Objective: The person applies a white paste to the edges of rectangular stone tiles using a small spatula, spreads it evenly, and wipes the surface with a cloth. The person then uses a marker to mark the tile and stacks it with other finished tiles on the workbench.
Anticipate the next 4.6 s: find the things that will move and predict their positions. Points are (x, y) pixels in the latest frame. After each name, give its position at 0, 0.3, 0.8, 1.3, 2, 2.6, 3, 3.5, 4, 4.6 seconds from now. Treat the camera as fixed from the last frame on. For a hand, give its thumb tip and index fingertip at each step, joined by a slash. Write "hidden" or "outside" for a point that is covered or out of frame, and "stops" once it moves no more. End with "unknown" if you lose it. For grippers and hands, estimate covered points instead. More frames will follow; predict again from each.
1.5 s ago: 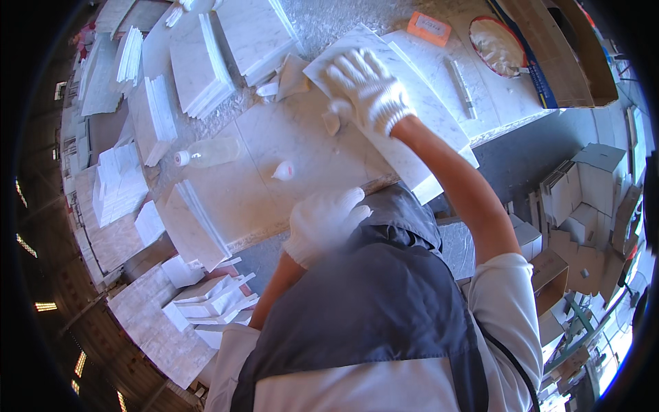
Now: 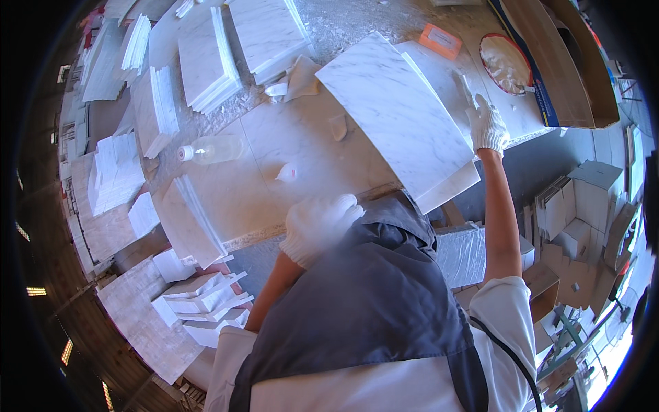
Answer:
white marker pen: (467, 95) (470, 95) (396, 117) (394, 122) (412, 72) (386, 65) (381, 63) (411, 84) (404, 131) (437, 130)
left hand: (350, 216)/(353, 211) (348, 215)/(351, 208) (368, 150)/(353, 128) (379, 160)/(366, 149) (375, 150)/(375, 153) (398, 177)/(390, 166) (398, 177)/(390, 168) (378, 159)/(374, 150) (365, 150)/(366, 144) (404, 174)/(389, 140)
right hand: (471, 109)/(479, 95) (474, 107)/(483, 93) (415, 123)/(392, 109) (375, 139)/(376, 137) (396, 83)/(400, 70) (380, 72)/(384, 65) (377, 71)/(381, 64) (410, 84)/(409, 85) (411, 133)/(400, 132) (424, 137)/(414, 131)

